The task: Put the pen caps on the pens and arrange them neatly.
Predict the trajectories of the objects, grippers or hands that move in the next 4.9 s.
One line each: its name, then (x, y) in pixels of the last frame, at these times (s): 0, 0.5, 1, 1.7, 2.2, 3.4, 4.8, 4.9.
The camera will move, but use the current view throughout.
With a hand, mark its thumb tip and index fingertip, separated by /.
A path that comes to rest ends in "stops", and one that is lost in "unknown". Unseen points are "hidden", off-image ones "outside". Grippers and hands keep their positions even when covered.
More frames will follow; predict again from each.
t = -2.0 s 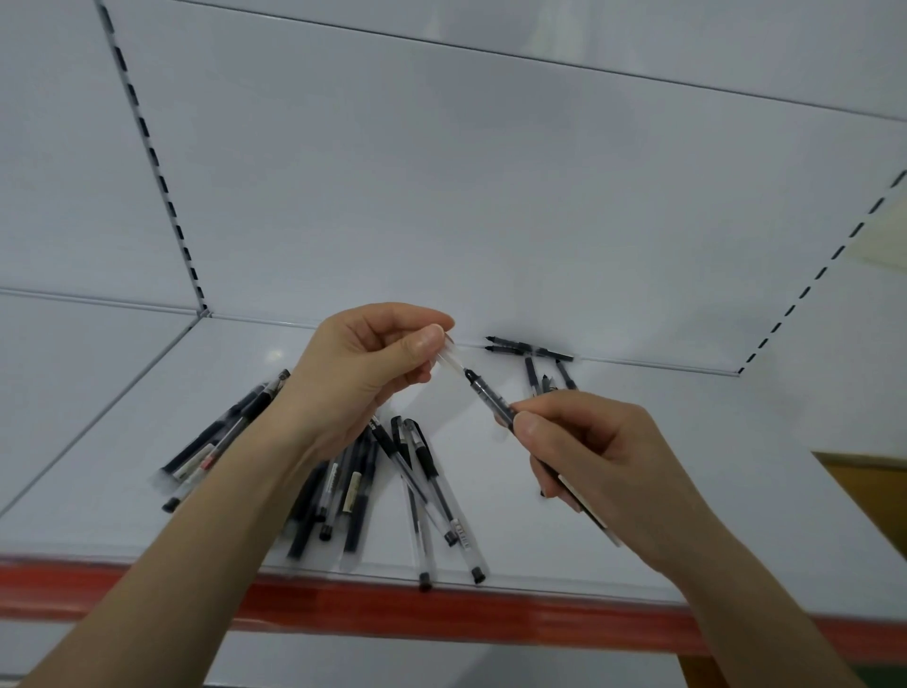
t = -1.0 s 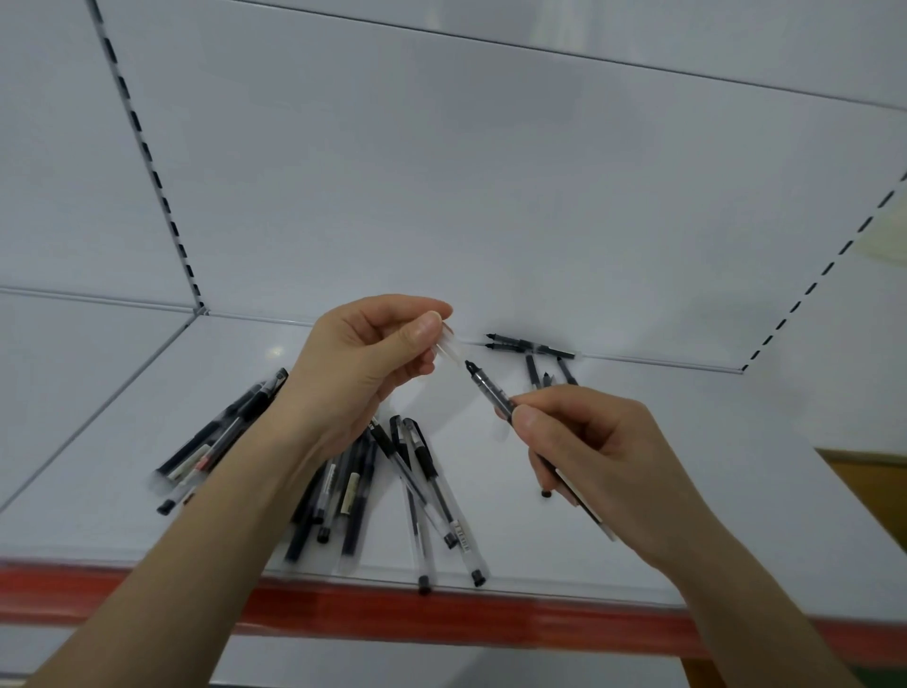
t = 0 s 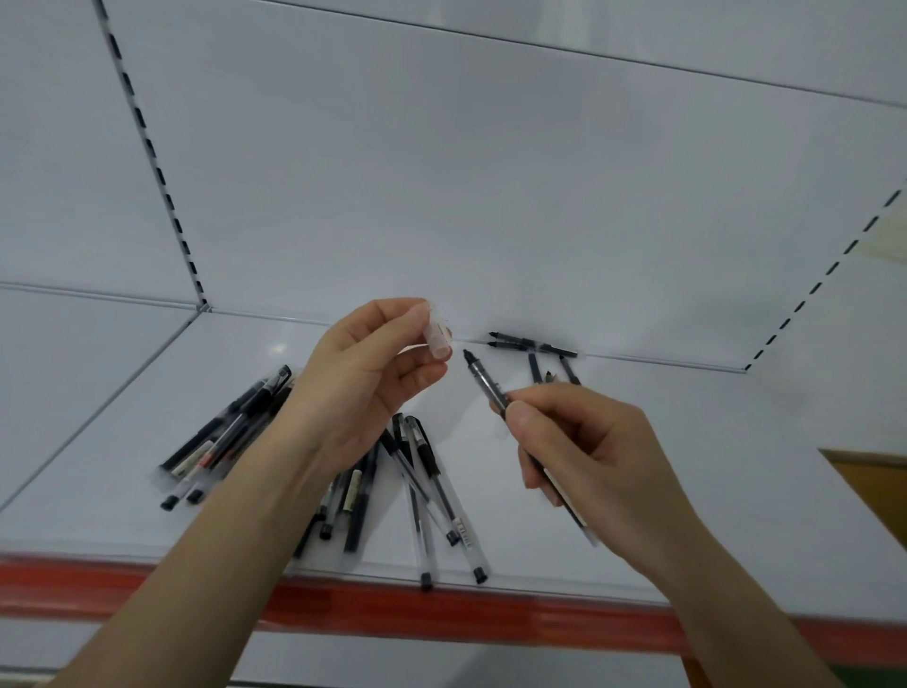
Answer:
black gel pen: (527, 444) (519, 439) (513, 449) (475, 498) stops
translucent pen cap: (437, 332) (453, 342) (472, 357) hidden hidden hidden hidden hidden
clear pen with black grip: hidden hidden (537, 380) (537, 380) (570, 435) (636, 405) (685, 406) (689, 408)
left hand: (433, 308)/(440, 314) (444, 315)/(442, 319) (473, 342)/(469, 336) (446, 392)/(427, 389) (513, 401)/(487, 395) (497, 387)/(487, 380) (504, 335)/(518, 333) (504, 337)/(507, 335)
right hand: (505, 407)/(496, 436) (498, 406)/(488, 436) (497, 414)/(481, 440) (534, 425)/(571, 447) (560, 423)/(587, 445) (627, 417)/(621, 425) (656, 435)/(654, 439) (658, 436)/(656, 441)

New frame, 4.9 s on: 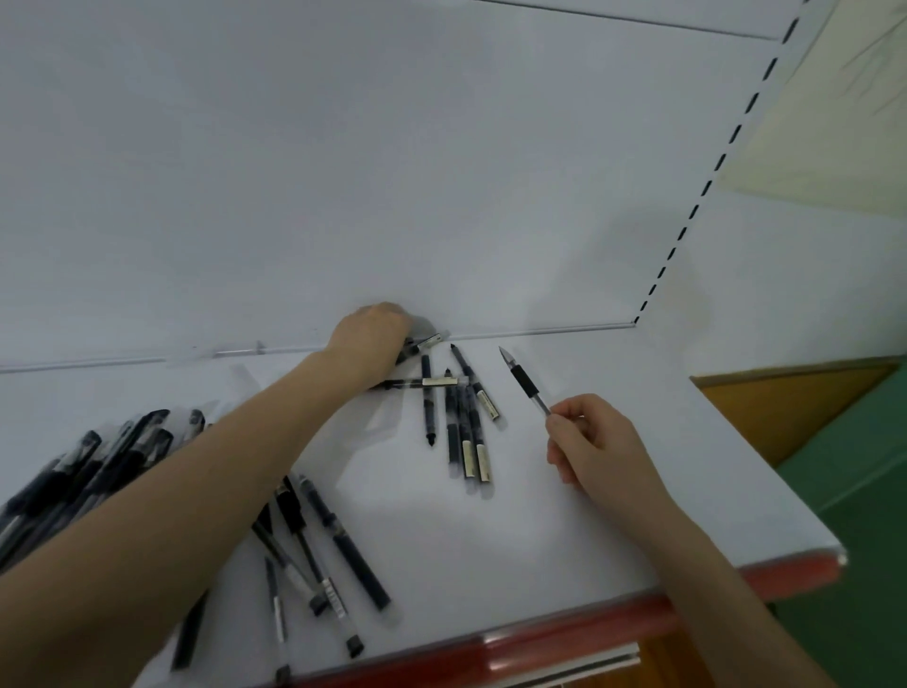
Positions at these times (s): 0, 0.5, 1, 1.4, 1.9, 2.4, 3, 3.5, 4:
clear pen with black grip: (546, 410) (483, 390) hidden (196, 586) (227, 520) (168, 558) hidden hidden hidden
clear pen cap with black clip: hidden (375, 295) (314, 314) (324, 370) (255, 397) (203, 423) hidden hidden hidden
black gel pen: (419, 383) (419, 383) (419, 383) (419, 383) (419, 383) (419, 383) (405, 398) (403, 358) (196, 411)
translucent pen cap: hidden hidden hidden hidden hidden (358, 442) (498, 364) (522, 381) (394, 358)
black gel pen: (417, 348) (387, 364) stops
left hand: (386, 335)/(392, 331) (366, 287)/(369, 264) (294, 307)/(295, 280) (301, 338)/(318, 324) (266, 385)/(269, 360) (224, 405)/(213, 374) (370, 365)/(373, 371) (404, 345)/(407, 339) (259, 365)/(294, 351)
right hand: (549, 419)/(546, 426) (507, 386)/(500, 386) (421, 470)/(380, 429) (388, 475)/(377, 508) (359, 452)/(357, 489) (360, 443)/(358, 425) (498, 366)/(496, 376) (521, 381)/(520, 395) (409, 357)/(394, 355)

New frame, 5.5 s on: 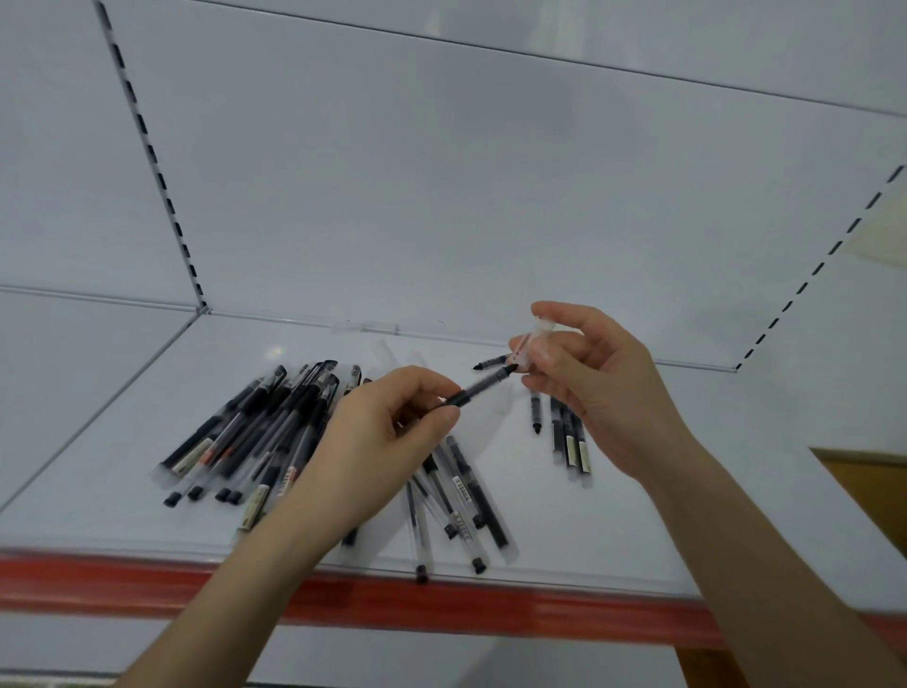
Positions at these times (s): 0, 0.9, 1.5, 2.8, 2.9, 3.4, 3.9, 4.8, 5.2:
translucent pen cap: (533, 338) (532, 350) (519, 361) hidden hidden hidden hidden hidden hidden
black gel pen: (536, 404) (536, 404) (536, 404) (536, 404) (536, 404) (539, 409) (536, 416) (494, 373) (483, 374)
translucent pen cap: hidden hidden hidden (526, 328) (562, 343) (647, 412) (634, 376) (577, 337) (569, 337)
left hand: (453, 410)/(465, 397) (451, 407)/(462, 393) (453, 409)/(468, 398) (394, 381)/(372, 386) (443, 383)/(426, 386) (536, 397)/(549, 398) (538, 397)/(541, 399) (507, 376)/(498, 367) (498, 376)/(492, 368)
right hand: (531, 338)/(532, 307) (533, 333)/(533, 334) (503, 355)/(508, 348) (520, 327)/(527, 321) (559, 333)/(568, 329) (651, 392)/(659, 380) (644, 363)/(640, 359) (584, 332)/(591, 312) (579, 330)/(587, 311)

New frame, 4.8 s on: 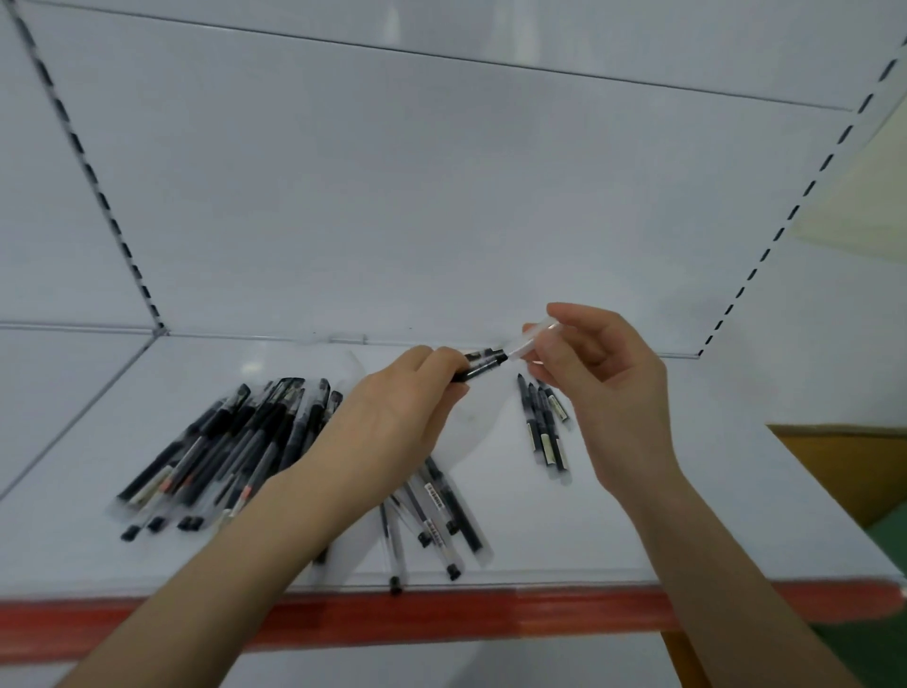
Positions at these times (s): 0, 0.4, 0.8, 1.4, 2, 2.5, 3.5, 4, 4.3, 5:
black gel pen: (453, 379) (438, 381) (437, 384) (423, 375) (438, 391) (363, 437) (474, 500) stops
translucent pen cap: (533, 338) (522, 339) (516, 342) (525, 344) (498, 372) (388, 396) (463, 424) (502, 439) stops
black gel pen: (483, 353) (483, 353) (483, 353) (483, 353) (483, 353) (483, 353) (483, 353) (494, 352) (472, 343) (411, 349)
translucent pen cap: (459, 404) (459, 404) (459, 404) (459, 404) (459, 404) (459, 404) (566, 383) (598, 402) (581, 373) (485, 321)
left hand: (467, 381)/(461, 372) (458, 381)/(454, 373) (454, 383)/(457, 377) (443, 375)/(443, 373) (452, 393)/(454, 387) (386, 411)/(375, 429) (448, 365)/(436, 365) (477, 351)/(484, 354) (447, 339)/(475, 337) (424, 353)/(427, 346)
right hand: (539, 333)/(544, 312) (535, 331)/(541, 312) (530, 332)/(536, 318) (538, 333)/(524, 332) (493, 368)/(489, 363) (468, 348)/(467, 349) (570, 374)/(566, 390) (595, 398)/(590, 412) (582, 373)/(576, 387) (505, 326)/(501, 324)

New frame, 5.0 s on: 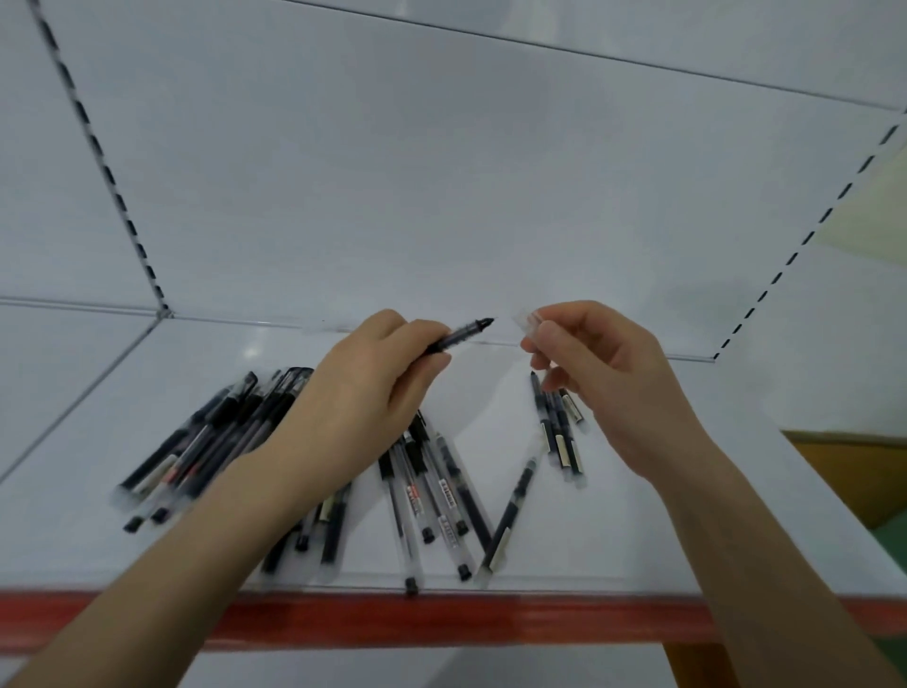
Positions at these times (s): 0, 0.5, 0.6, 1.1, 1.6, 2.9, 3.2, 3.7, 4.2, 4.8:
black gel pen: (435, 346) (437, 375) (445, 386) (414, 428) (363, 486) (368, 474) stops
translucent pen cap: (527, 322) (514, 353) (514, 366) (446, 380) hidden hidden hidden hidden hidden hidden
black gel pen: (543, 414) (543, 414) (543, 414) (543, 414) (522, 413) (491, 388) (504, 387) (492, 412) (464, 425) (489, 417)
translucent pen cap: hidden hidden hidden hidden hidden (414, 303) (423, 308) (399, 322) (403, 319) (443, 328)
left hand: (446, 349)/(446, 341) (450, 377)/(458, 360) (455, 388)/(462, 373) (440, 406)/(412, 446) (388, 412)/(363, 417) (411, 276)/(425, 271) (419, 294)/(444, 277) (400, 288)/(418, 294) (394, 284)/(407, 300) (435, 305)/(437, 304)
right hand: (532, 325)/(528, 322) (506, 351)/(500, 344) (503, 359)/(499, 354) (552, 360)/(547, 365) (519, 401)/(535, 406) (469, 370)/(458, 385) (492, 365)/(474, 374) (469, 380)/(452, 397) (442, 399)/(428, 419) (467, 383)/(454, 408)

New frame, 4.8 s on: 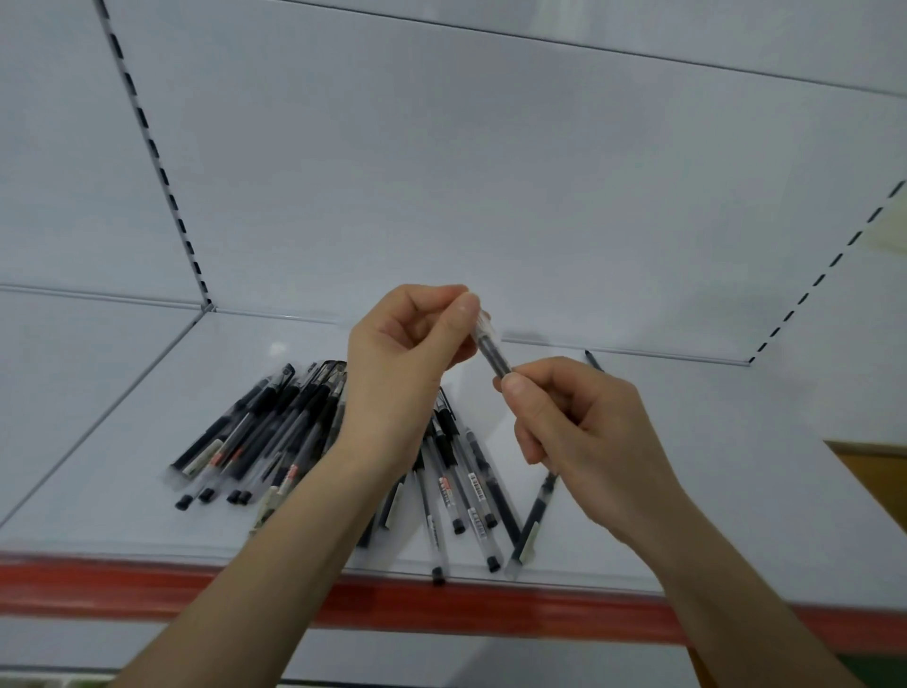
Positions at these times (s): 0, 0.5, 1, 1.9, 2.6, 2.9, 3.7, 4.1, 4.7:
black gel pen: (527, 409) (537, 464) (542, 487) stops
translucent pen cap: (479, 323) (507, 402) hidden hidden hidden hidden hidden hidden hidden
black gel pen: (602, 415) (602, 415) (599, 427) (579, 383) (537, 408) (567, 384) (545, 410) (559, 406) (564, 470)
translucent pen cap: hidden hidden hidden (441, 315) (457, 291) (465, 291) (487, 312) (502, 347) (509, 431)
black gel pen: (620, 424) (620, 424) (620, 424) hidden hidden hidden hidden hidden (574, 416)
left hand: (471, 301)/(474, 299) (515, 366)/(505, 377) (496, 378)/(479, 388) (444, 309)/(450, 304) (448, 270)/(464, 251) (458, 283)/(472, 263) (479, 289)/(491, 277) (486, 334)/(491, 306) (446, 383)/(446, 388)
right hand: (502, 377)/(489, 401) (561, 425)/(565, 454) (574, 426)/(599, 440) (562, 377)/(564, 391) (518, 405)/(493, 417) (549, 380)/(523, 386) (519, 399)/(508, 421) (548, 399)/(547, 424) (558, 403)/(565, 396)

